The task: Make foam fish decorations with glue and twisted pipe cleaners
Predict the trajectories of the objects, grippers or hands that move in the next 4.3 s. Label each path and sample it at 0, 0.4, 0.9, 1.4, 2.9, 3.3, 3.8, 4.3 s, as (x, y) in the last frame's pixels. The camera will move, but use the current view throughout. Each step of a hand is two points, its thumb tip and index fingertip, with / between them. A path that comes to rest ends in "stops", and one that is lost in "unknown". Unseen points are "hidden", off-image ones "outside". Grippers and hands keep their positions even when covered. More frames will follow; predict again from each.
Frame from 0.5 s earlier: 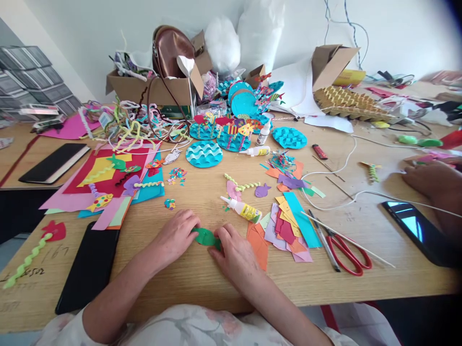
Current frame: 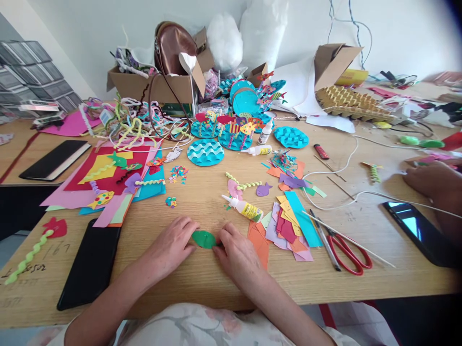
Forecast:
green foam fish with colorful dots: (204, 239) (208, 241) (207, 245) (194, 227) (208, 206) (208, 213) (207, 230) (205, 232)
left hand: (188, 242)/(200, 235) (194, 241)/(199, 240) (192, 240)/(199, 243) (174, 222)/(185, 227) (179, 197)/(184, 190) (196, 201)/(201, 200) (195, 216)/(201, 222) (191, 232)/(203, 239)
right hand: (219, 247)/(217, 246) (222, 248)/(220, 245) (224, 248)/(220, 248) (232, 249)/(231, 245) (218, 218)/(222, 226) (215, 224)/(218, 230) (222, 240)/(218, 246) (212, 253)/(210, 253)

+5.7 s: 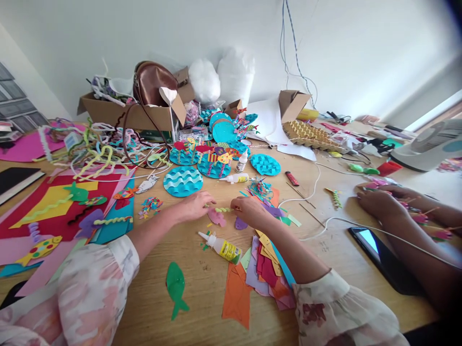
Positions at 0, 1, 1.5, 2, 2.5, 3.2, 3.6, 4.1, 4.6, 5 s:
yellow-green twisted pipe cleaner: (213, 212) (213, 212) (213, 212) (213, 212) (213, 212) (213, 212) (213, 212) (213, 212) (208, 234) (200, 265)
yellow-green twisted pipe cleaner: (223, 210) (228, 195) (228, 195) (222, 195) hidden hidden hidden (233, 194) stops
pink foam fish: (216, 217) (217, 199) (216, 199) (218, 200) (217, 200) (218, 200) (218, 195) stops
left hand: (209, 207)/(215, 206) (228, 191)/(226, 190) (212, 193)/(216, 198) (211, 196)/(221, 203) (214, 197)/(221, 202) unknown
right hand: (237, 210)/(232, 212) (240, 198)/(237, 199) (237, 197)/(234, 196) (227, 195)/(224, 197) (225, 196)/(222, 199) (223, 197)/(222, 199) (226, 194)/(223, 193) (222, 212)/(222, 211) (220, 220)/(216, 220) (213, 265)/(206, 271)

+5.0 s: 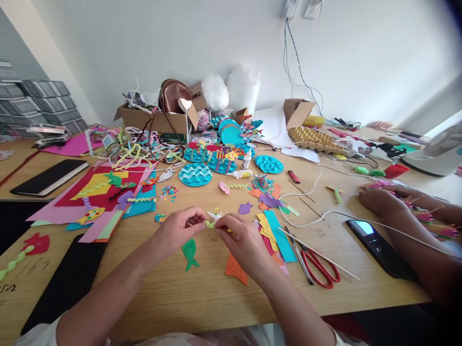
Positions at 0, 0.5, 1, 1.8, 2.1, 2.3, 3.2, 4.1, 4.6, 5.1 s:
yellow-green twisted pipe cleaner: (210, 224) (196, 241) (201, 236) (194, 244) (195, 244) (195, 244) (195, 244) hidden hidden hidden
left hand: (205, 223)/(206, 223) (192, 241)/(192, 246) (192, 259)/(195, 237) (170, 255)/(191, 244) (174, 255)/(193, 246) (180, 255)/(196, 246) (187, 254)/(195, 247) (186, 251)/(195, 246) (183, 251)/(192, 251) (179, 249)/(196, 245)
right hand: (219, 227)/(214, 230) (201, 242)/(197, 245) (208, 240)/(203, 241) (200, 242)/(194, 247) (200, 243)/(195, 247) (199, 242)/(195, 247) (202, 241)/(199, 248) (198, 244)/(197, 249) (193, 249)/(196, 253) (200, 243)/(195, 247)

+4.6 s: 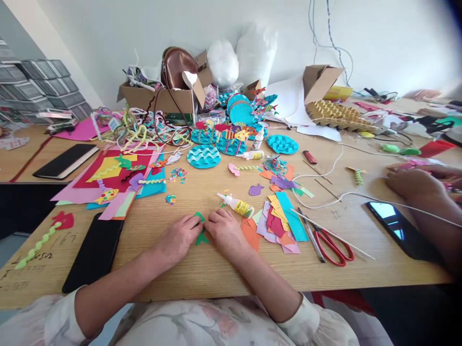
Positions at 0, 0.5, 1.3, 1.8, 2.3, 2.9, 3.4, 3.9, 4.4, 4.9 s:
green foam fish with colorful dots: (200, 228) (200, 229) (200, 229) (200, 225) (202, 226) (203, 225) (200, 216) (186, 223) (57, 222) (44, 231)
yellow-green twisted pipe cleaner: hidden hidden (205, 223) (207, 224) (207, 224) (207, 225) (206, 219) (200, 224) (118, 236) (53, 260)
left hand: (194, 229)/(203, 230) (191, 227)/(207, 225) (184, 224)/(201, 218) (191, 208)/(198, 213) (198, 210)/(198, 216) (196, 220)/(205, 216) (203, 218)/(202, 208) (194, 227)/(200, 212) (96, 229)/(98, 224) (41, 241)/(63, 239)
right hand: (205, 228)/(207, 231) (211, 223)/(206, 226) (211, 222)/(208, 224) (212, 225)/(209, 225) (213, 224)/(210, 226) (214, 222)/(211, 226) (214, 220)/(212, 227) (207, 225)/(204, 230) (211, 228)/(208, 221) (209, 228)/(205, 223)

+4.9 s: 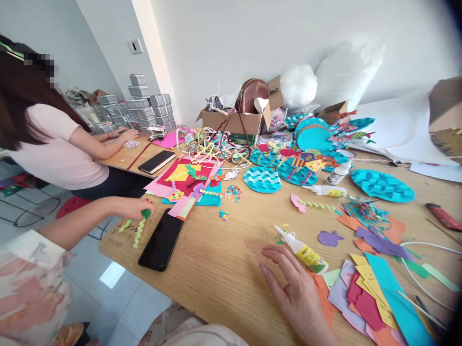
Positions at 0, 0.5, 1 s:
green foam fish with colorful dots: (146, 213) (155, 217) (155, 217)
left hand: (137, 217)/(146, 220) (147, 215)/(163, 210) (233, 229)/(229, 236)
right hand: (265, 264)/(261, 256) (267, 267)/(262, 260) (316, 264)/(313, 252)

